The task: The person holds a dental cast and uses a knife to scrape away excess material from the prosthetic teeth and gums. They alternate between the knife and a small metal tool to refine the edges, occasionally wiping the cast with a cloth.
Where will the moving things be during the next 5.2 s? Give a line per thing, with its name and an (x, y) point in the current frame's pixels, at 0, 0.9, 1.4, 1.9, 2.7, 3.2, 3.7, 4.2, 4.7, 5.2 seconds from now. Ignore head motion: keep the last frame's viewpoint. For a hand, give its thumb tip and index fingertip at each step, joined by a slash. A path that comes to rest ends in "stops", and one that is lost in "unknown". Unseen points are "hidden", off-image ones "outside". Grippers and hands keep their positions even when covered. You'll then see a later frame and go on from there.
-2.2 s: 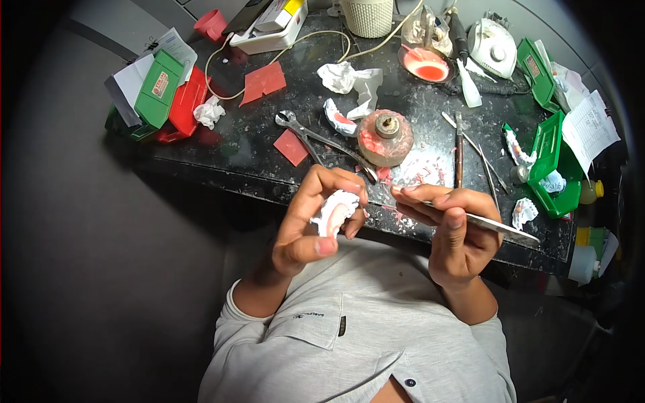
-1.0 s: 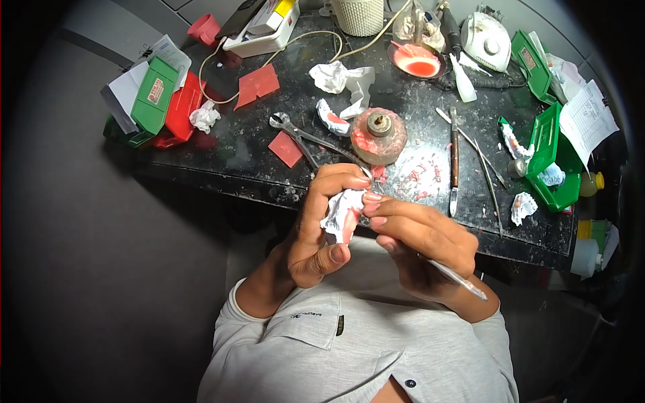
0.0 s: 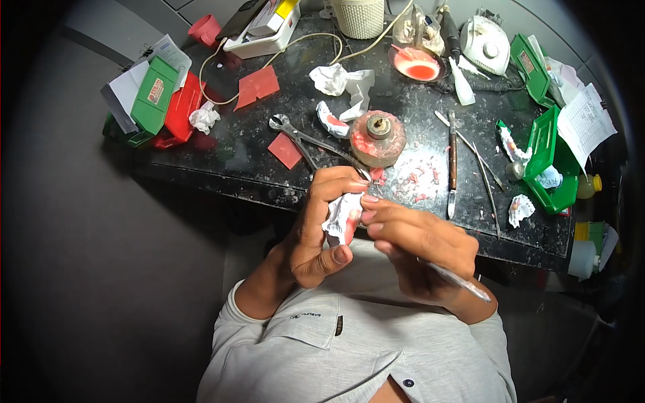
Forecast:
white dental cast with pink wax and teeth: (344, 219) (343, 220) (345, 220) (346, 220) (347, 220) (347, 218) (344, 214) (330, 227) stops
flat steel wax knife: (426, 262) (420, 263) (422, 270) (429, 256) (432, 242) (431, 253) (453, 230) (445, 246) (424, 251) (423, 249)
left hand: (347, 253)/(357, 176) (329, 264)/(357, 179) (330, 261)/(356, 178) (333, 264)/(360, 175) (335, 260)/(360, 177) (339, 258)/(361, 175) (314, 244)/(360, 170) (267, 192)/(368, 218) (271, 194)/(358, 219) (276, 198)/(361, 217)
right hand: (378, 234)/(378, 224) (375, 237)/(374, 225) (371, 246)/(370, 235) (376, 236)/(379, 221) (383, 223)/(384, 210) (379, 234)/(380, 222) (406, 237)/(408, 216) (404, 253)/(405, 227) (369, 248)/(373, 230) (369, 246)/(371, 229)

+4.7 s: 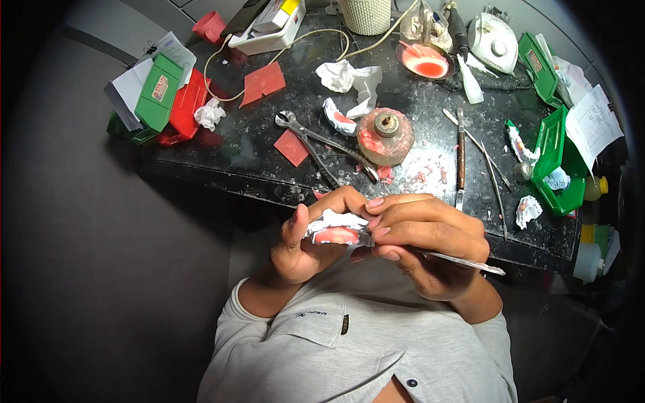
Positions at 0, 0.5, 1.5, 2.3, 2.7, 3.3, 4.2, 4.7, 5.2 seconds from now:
white dental cast with pink wax and teeth: (338, 230) (338, 228) (339, 226) (357, 214) (355, 216) (357, 216) (359, 214) (351, 224) (345, 212)
flat steel wax knife: (431, 253) (431, 251) (428, 255) (455, 241) (430, 247) (432, 262) (448, 244) (484, 204) (419, 257)
left hand: (276, 193)/(365, 219) (282, 197)/(368, 217) (281, 178)/(367, 211) (354, 258)/(373, 165) (347, 271)/(371, 168) (348, 259)/(367, 171) (361, 266)/(372, 176) (387, 264)/(351, 195) (381, 211)/(339, 198)
right hand: (376, 249)/(380, 231) (376, 247)/(378, 230) (375, 247)/(378, 230) (412, 231)/(417, 210) (383, 231)/(387, 214) (385, 246)/(385, 235) (407, 248)/(407, 229) (478, 215)/(454, 209) (383, 231)/(391, 210)

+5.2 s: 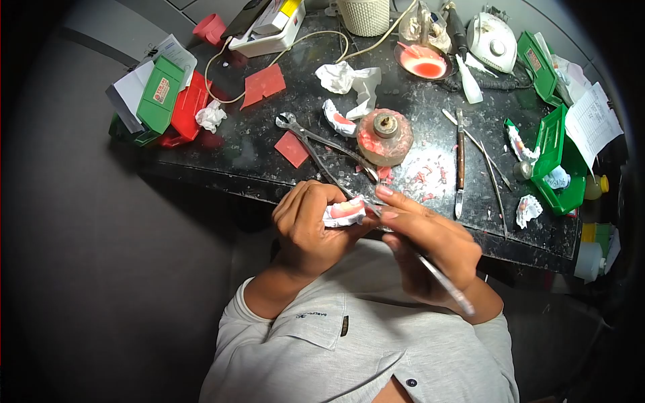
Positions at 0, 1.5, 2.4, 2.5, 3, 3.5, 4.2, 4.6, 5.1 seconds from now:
white dental cast with pink wax and teeth: (345, 213) (343, 217) (349, 231) (348, 231) (346, 231) (345, 230) (345, 230) (345, 236) (345, 244)
flat steel wax knife: (417, 256) (398, 269) (466, 218) (444, 229) (436, 231) (427, 233) (428, 228) (429, 227) (430, 234)
left hand: (380, 211)/(339, 199) (356, 200)/(340, 201) (379, 229)/(347, 185) (381, 232)/(346, 179) (373, 228)/(344, 179) (372, 228)/(343, 180) (373, 240)/(343, 181) (375, 253)/(349, 186) (369, 274)/(366, 196)
right hand: (382, 230)/(389, 210) (365, 239)/(367, 222) (431, 204)/(425, 191) (404, 219)/(399, 206) unknown

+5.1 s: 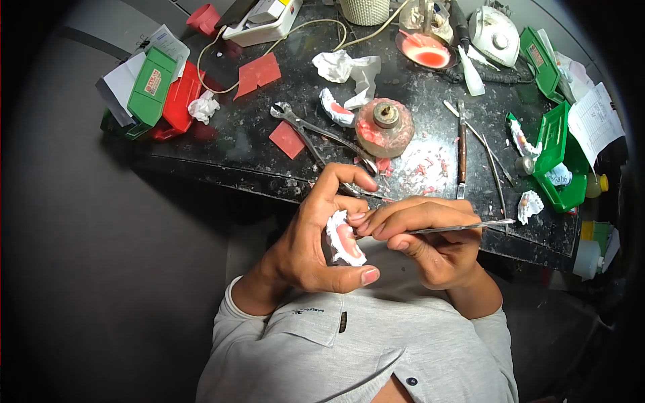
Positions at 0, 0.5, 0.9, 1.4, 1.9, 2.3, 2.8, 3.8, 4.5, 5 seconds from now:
white dental cast with pink wax and teeth: (344, 240) (343, 242) (342, 239) (335, 219) (334, 220) (333, 220) (333, 220) (334, 225) (335, 247) (335, 251)
flat steel wax knife: (434, 230) (432, 232) (433, 229) (426, 260) (419, 266) (419, 265) (419, 266) (424, 264) (433, 251) (429, 257)
left hand: (369, 271)/(365, 188) (362, 277)/(370, 193) (365, 274)/(372, 206) (380, 219)/(327, 164) (384, 229)/(329, 167) (381, 228)/(329, 169) (386, 235)/(330, 168) (378, 244)/(332, 169) (362, 272)/(355, 167) (359, 280)/(362, 178)
right hand: (383, 238)/(381, 232) (381, 243)/(377, 240) (384, 239)/(378, 234) (379, 234)/(376, 223) (371, 240)/(371, 227) (372, 239)/(370, 225) (370, 239)/(370, 227) (378, 241)/(374, 232) (379, 245)/(379, 239) (371, 263)/(369, 251)

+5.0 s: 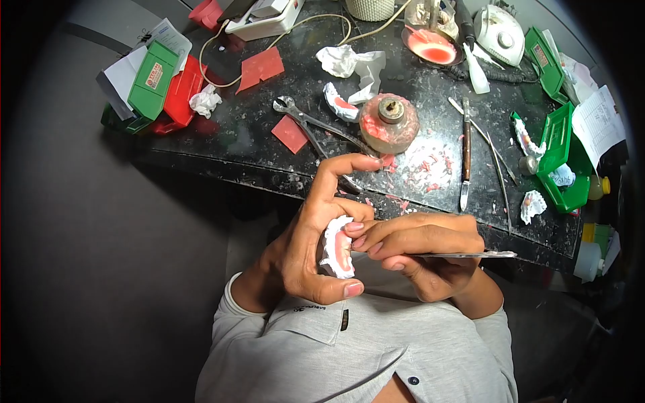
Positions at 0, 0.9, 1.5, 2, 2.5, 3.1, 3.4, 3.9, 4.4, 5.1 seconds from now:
white dental cast with pink wax and teeth: (339, 248) (339, 249) (340, 250) (352, 216) (348, 210) stops
flat steel wax knife: (434, 255) (432, 238) (435, 235) (498, 211) (430, 262) (417, 270) (416, 269) (415, 268) (415, 267) (422, 259)
left hand: (363, 277)/(367, 174) (364, 280)/(363, 158) (372, 286)/(370, 165) (383, 242)/(357, 181) (378, 221)/(357, 178) (383, 224)/(350, 182) (384, 224)/(349, 181) (383, 222)/(350, 183) (384, 228)/(348, 183) (367, 216)/(351, 187)
right hand: (375, 260)/(374, 248) (383, 254)/(380, 245) (389, 255)/(383, 250) (490, 222)/(474, 201) (391, 238)/(389, 221) (381, 246)/(377, 224) (382, 244)/(375, 223) (383, 242)/(375, 220) (383, 233)/(376, 219) (386, 233)/(382, 212)

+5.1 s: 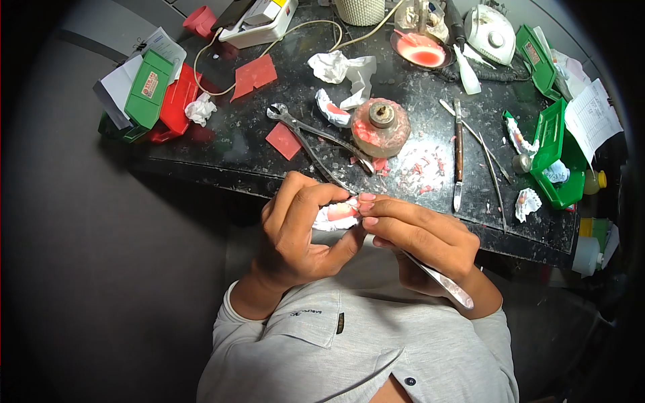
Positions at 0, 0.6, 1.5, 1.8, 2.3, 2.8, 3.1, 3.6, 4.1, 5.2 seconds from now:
white dental cast with pink wax and teeth: (338, 215) (341, 223) (337, 256) (337, 255) (335, 257) (334, 257) (334, 258) (333, 257) (326, 229) (327, 241)
flat steel wax knife: (414, 260) (427, 246) (429, 261) (429, 257) (430, 250) (428, 252) (428, 252) (429, 248) (460, 247) (421, 279)
left hand: (360, 220)/(343, 191) (358, 233)/(347, 188) (332, 281)/(353, 145) (329, 281)/(354, 145) (325, 283)/(351, 144) (325, 284)/(351, 146) (326, 284)/(350, 145) (321, 286)/(353, 149) (378, 242)/(319, 167) (362, 268)/(320, 177)
right hand: (378, 236)/(373, 215) (387, 237)/(377, 190) (376, 267)/(372, 254) (376, 261)/(371, 251) (377, 262)/(374, 251) (377, 267)/(372, 255) (378, 266)/(372, 256) (383, 265)/(377, 254) (417, 262)/(421, 227) (371, 274)/(369, 260)

